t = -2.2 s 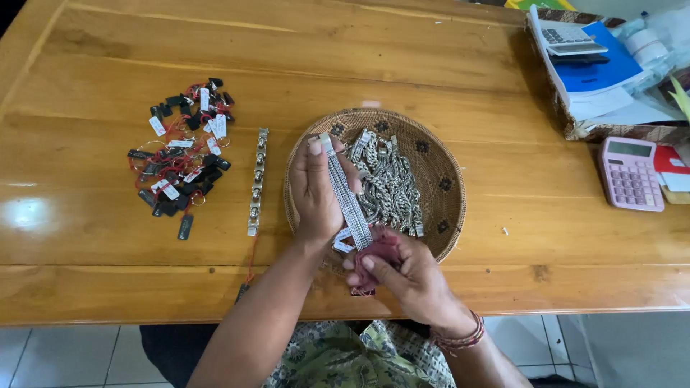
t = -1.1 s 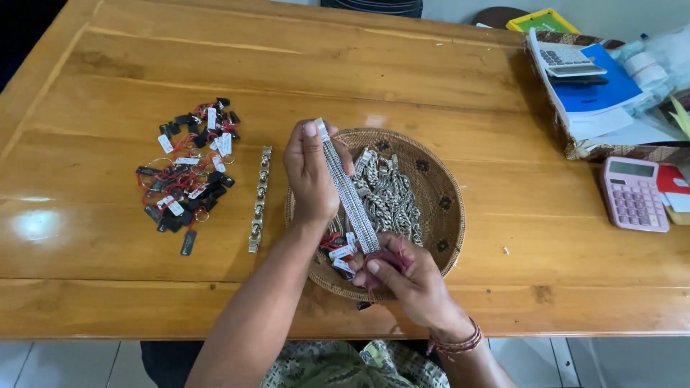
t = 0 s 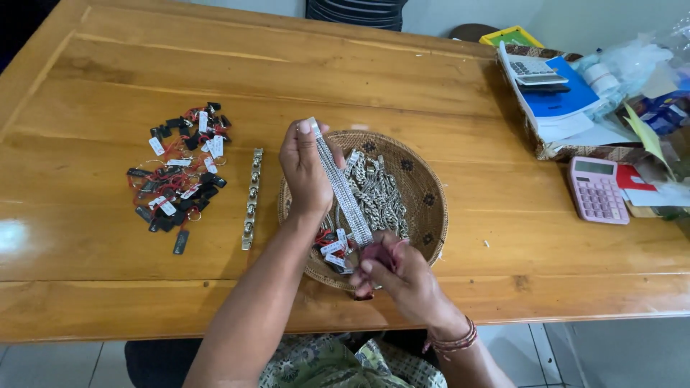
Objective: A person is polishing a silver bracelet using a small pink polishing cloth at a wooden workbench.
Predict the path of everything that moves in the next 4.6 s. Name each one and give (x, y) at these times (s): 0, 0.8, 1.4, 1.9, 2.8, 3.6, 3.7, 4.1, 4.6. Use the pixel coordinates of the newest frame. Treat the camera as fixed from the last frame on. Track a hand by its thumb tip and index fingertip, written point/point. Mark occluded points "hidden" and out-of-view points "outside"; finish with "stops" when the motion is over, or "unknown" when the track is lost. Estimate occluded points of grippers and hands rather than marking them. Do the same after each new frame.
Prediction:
small pink polishing cloth: (376, 258) (383, 251) (378, 251) (364, 247) (366, 230) (362, 255) (364, 255) (359, 239) (361, 213)
left hand: (304, 127)/(325, 131) (307, 129)/(331, 133) (309, 129)/(332, 133) (301, 126)/(322, 131) (302, 128)/(327, 132) (293, 125)/(317, 128) (294, 126)/(316, 128) (304, 129)/(329, 132) (318, 136)/(348, 141)
right hand: (363, 263)/(363, 261) (363, 256)/(367, 269) (359, 259)/(361, 260) (370, 255)/(358, 248) (377, 243)/(365, 243) (368, 255)/(350, 254) (369, 255)/(360, 251) (365, 245)/(350, 243) (369, 219)/(357, 239)

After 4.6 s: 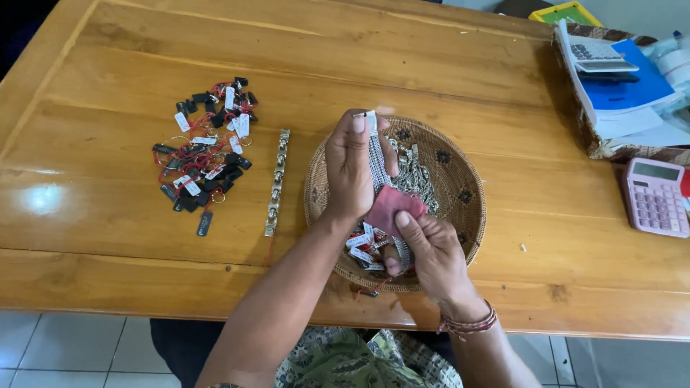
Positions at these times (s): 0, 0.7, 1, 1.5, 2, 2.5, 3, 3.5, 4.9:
wide woven silver bracelet: (379, 178) (403, 229) (426, 226) (416, 216) (405, 234) (422, 233) (392, 186) (405, 232) (434, 170)
small pink polishing cloth: (394, 209) (409, 190) (418, 181) (420, 176) (418, 186) (417, 187) (399, 210) (421, 190) (430, 193)
left hand: (356, 123)/(388, 130) (390, 137)/(410, 145) (414, 137)/(423, 167) (421, 167)/(432, 190) (407, 161)/(416, 191) (422, 160)/(429, 202) (388, 149)/(401, 177) (414, 170)/(424, 201) (421, 155)/(426, 205)
right hand: (402, 216)/(388, 237) (411, 200)/(389, 217) (424, 191)/(404, 192) (421, 172)/(399, 178) (411, 184)/(392, 187) (422, 182)/(399, 187) (394, 202)/(382, 204) (419, 186)/(398, 206) (415, 197)/(402, 211)

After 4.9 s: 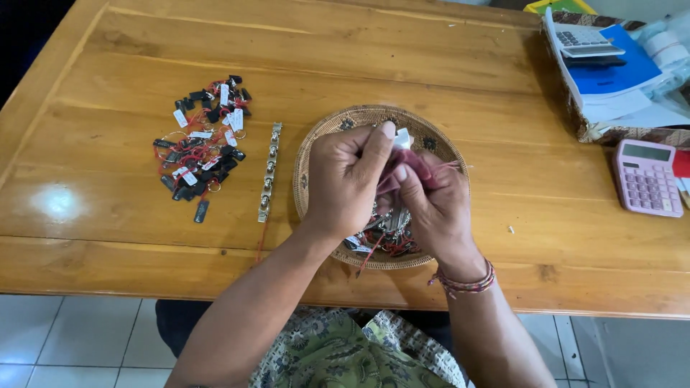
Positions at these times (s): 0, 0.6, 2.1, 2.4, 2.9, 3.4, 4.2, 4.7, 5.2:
wide woven silver bracelet: (400, 143) (391, 156) (386, 160) (386, 172) (375, 160) (386, 175) (370, 147) (346, 145) (369, 162)
small pink polishing cloth: (403, 169) (399, 179) (397, 193) (389, 205) (396, 187) (388, 221) (400, 212) (403, 208) (438, 204)
left hand: (386, 129)/(395, 177) (381, 133)/(389, 184) (377, 138)/(385, 165) (391, 145)/(374, 193) (365, 137)/(374, 175) (381, 155)/(382, 180) (380, 157)/(378, 172) (388, 177)/(341, 114) (404, 195)/(362, 126)
right hand: (388, 173)/(378, 188) (411, 168)/(390, 187) (404, 190)/(390, 198) (401, 207)/(388, 209) (400, 190)/(390, 216) (383, 215)/(382, 218) (403, 206)/(387, 210) (410, 211)/(399, 215) (438, 208)/(433, 182)

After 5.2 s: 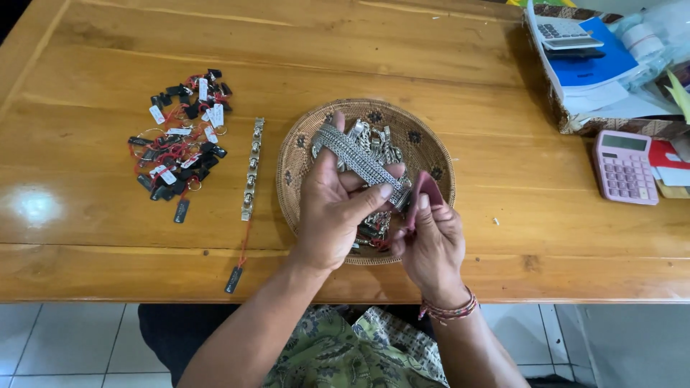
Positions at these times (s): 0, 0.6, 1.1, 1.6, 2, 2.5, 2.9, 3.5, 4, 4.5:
wide woven silver bracelet: (351, 156) (347, 178) (340, 183) (344, 193) (345, 201) (338, 194) (340, 194) (340, 206) (338, 196) (343, 194)
small pink polishing cloth: (423, 197) (439, 189) (417, 201) (434, 197) (437, 197) (420, 210) (423, 216) (434, 210) (444, 205) (424, 223)
left hand: (387, 189)/(343, 119) (392, 198)/(330, 137) (386, 196)/(332, 139) (394, 207)/(347, 148) (398, 212)/(350, 154) (385, 205)/(339, 148) (389, 207)/(344, 152) (394, 217)/(350, 161) (379, 207)/(329, 148) (377, 207)/(335, 146)
right hand: (423, 201)/(417, 175) (439, 192)/(418, 218) (402, 209)/(401, 200) (424, 191)/(404, 211) (427, 182)/(398, 202) (404, 213)/(401, 216) (415, 213)/(406, 219) (423, 201)/(409, 212) (453, 189)/(432, 190) (409, 215)/(406, 201)

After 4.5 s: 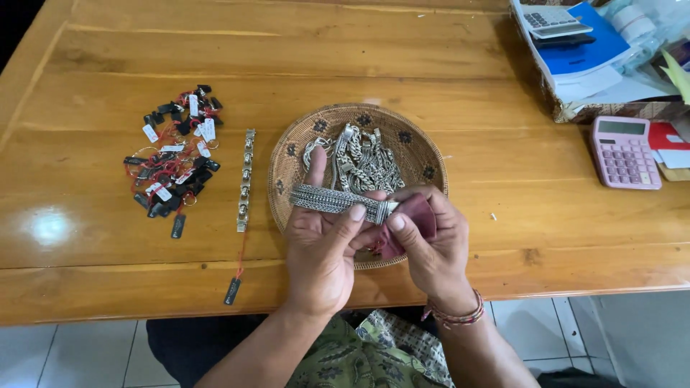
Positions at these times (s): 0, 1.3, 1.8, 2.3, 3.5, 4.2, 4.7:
wide woven silver bracelet: (327, 200) (337, 223) (337, 223) (329, 212) (333, 137) (326, 145) (331, 150)
small pink polishing cloth: (409, 224) (415, 224) (414, 218) (403, 217) (385, 164) (385, 165) (393, 160)
left hand: (359, 211)/(318, 153) (385, 233)/(374, 208) (385, 231)/(372, 207) (378, 220)/(366, 201) (367, 148)/(366, 142) (375, 158)/(373, 152) (378, 165)/(375, 163)
right hand: (392, 217)/(390, 204) (415, 216)/(405, 215) (416, 209)/(408, 201) (403, 208)/(397, 204) (369, 170)/(373, 141) (386, 160)/(378, 161) (396, 155)/(383, 168)

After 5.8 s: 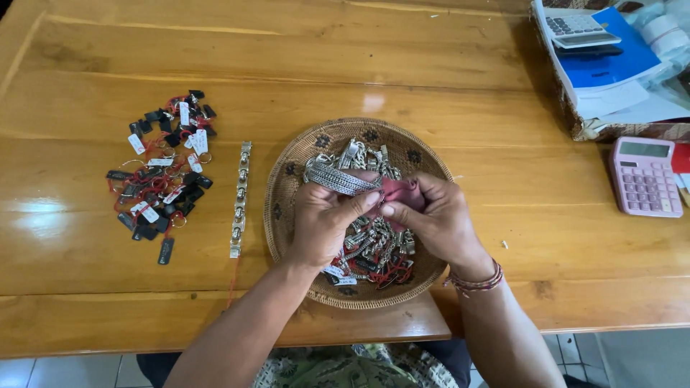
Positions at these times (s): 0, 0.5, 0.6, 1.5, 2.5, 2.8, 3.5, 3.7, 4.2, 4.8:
wide woven silver bracelet: (333, 179) (331, 177) (334, 179) (338, 178) (370, 152) (356, 154) (348, 162) (351, 160) (368, 152) (368, 155)
small pink polishing cloth: (399, 195) (408, 214) (388, 204) (385, 202) (342, 201) (343, 192) (325, 229) (324, 232) (337, 207) (335, 204)
left hand: (379, 196)/(377, 187) (369, 191)/(367, 181) (371, 196)/(370, 188) (374, 197)/(375, 189) (331, 152)/(352, 166) (337, 172)/(362, 191) (332, 154)/(360, 174) (338, 162)/(358, 159) (340, 171)/(363, 192) (342, 175)/(363, 194)
right hand: (382, 210)/(383, 199) (401, 210)/(391, 205) (390, 204)/(385, 194) (388, 208)/(387, 213) (353, 209)/(359, 203) (345, 197)/(357, 196) (344, 242)/(340, 229) (343, 232)/(339, 223) (362, 208)/(357, 206) (362, 210)/(359, 205)

